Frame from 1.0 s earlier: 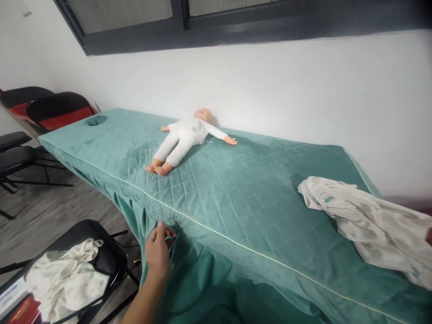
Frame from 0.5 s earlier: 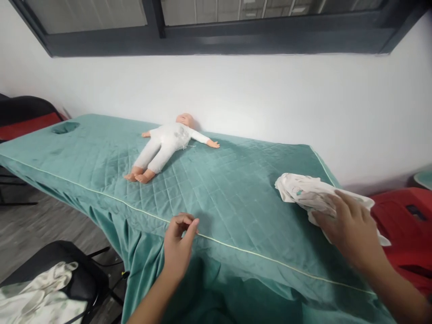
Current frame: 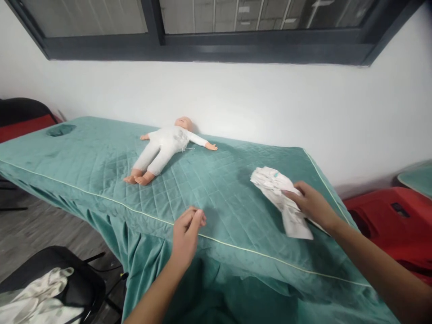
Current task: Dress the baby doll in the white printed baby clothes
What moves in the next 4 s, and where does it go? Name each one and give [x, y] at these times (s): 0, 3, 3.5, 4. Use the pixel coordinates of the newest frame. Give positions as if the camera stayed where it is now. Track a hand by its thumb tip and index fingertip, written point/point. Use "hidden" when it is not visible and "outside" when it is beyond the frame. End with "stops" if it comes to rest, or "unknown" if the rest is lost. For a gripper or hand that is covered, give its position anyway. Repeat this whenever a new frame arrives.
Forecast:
white printed baby pants: hidden [326, 148] [317, 183] [316, 181]
left hand: [202, 211]/[205, 225] [246, 201]/[248, 189] [240, 197]/[245, 189] [240, 192]/[244, 188]

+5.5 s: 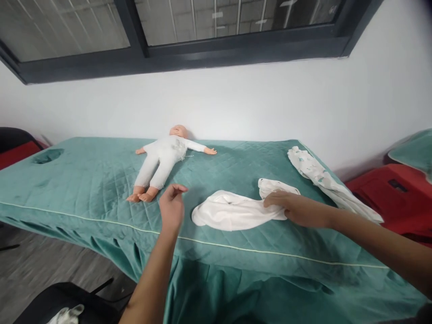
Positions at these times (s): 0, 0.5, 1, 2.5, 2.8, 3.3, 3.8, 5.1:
white printed baby wrap shirt: [242, 210] [247, 209] [259, 177] [266, 203] [262, 211] [247, 203] [247, 202] [241, 175]
left hand: [183, 194]/[189, 191] [246, 197]/[244, 196] [237, 145]/[233, 147] [201, 160]/[206, 162] [203, 181]/[204, 180] [236, 189]/[238, 189] [231, 184]/[226, 183] [227, 162]/[226, 158]
right hand: [286, 214]/[265, 207] [256, 203]/[251, 200] [261, 157]/[269, 153] [327, 156]/[316, 163] [316, 171]/[310, 173] [258, 192]/[250, 190] [251, 182]/[255, 178] [249, 166]/[251, 159]

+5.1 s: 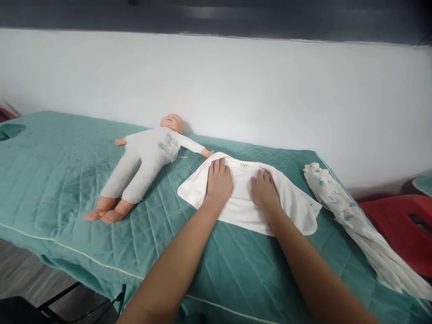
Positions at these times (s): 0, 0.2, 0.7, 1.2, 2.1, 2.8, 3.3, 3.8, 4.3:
left hand: [229, 175]/[229, 167] [240, 181]/[244, 177] [240, 173]/[235, 166] [237, 172]/[233, 170] [236, 170]/[231, 163] [237, 182]/[224, 170] [229, 218]/[227, 202] [207, 221]/[215, 213] [208, 225]/[213, 222]
right hand: [255, 181]/[258, 171] [253, 182]/[248, 173] [245, 174]/[254, 165] [246, 174]/[253, 168] [248, 173]/[258, 166] [245, 183]/[254, 174] [246, 218]/[249, 200] [283, 242]/[271, 230] [288, 242]/[276, 234]

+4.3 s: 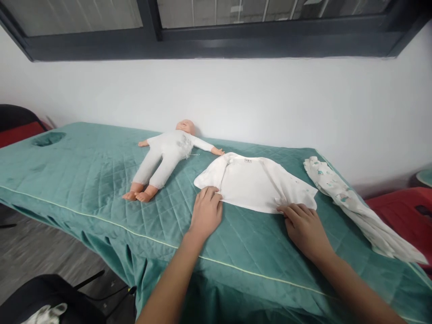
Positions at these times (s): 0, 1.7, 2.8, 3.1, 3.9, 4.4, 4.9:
left hand: [220, 202]/[223, 201] [233, 187]/[231, 182] [208, 181]/[201, 174] [208, 176]/[200, 173] [190, 161]/[196, 156] [221, 165]/[225, 160] [213, 163]/[213, 161]

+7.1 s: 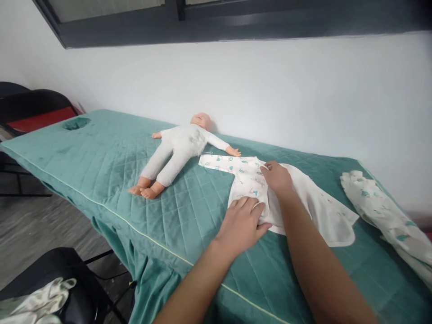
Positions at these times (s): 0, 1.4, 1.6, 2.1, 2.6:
left hand: [272, 226]/[267, 209] [214, 194]/[206, 185] [224, 196]/[225, 188] [232, 199]/[234, 198] [233, 199]/[235, 198]
right hand: [263, 168]/[266, 166] [255, 163]/[249, 166] [251, 172]/[246, 171] [245, 166]/[246, 159] [251, 161]/[248, 159]

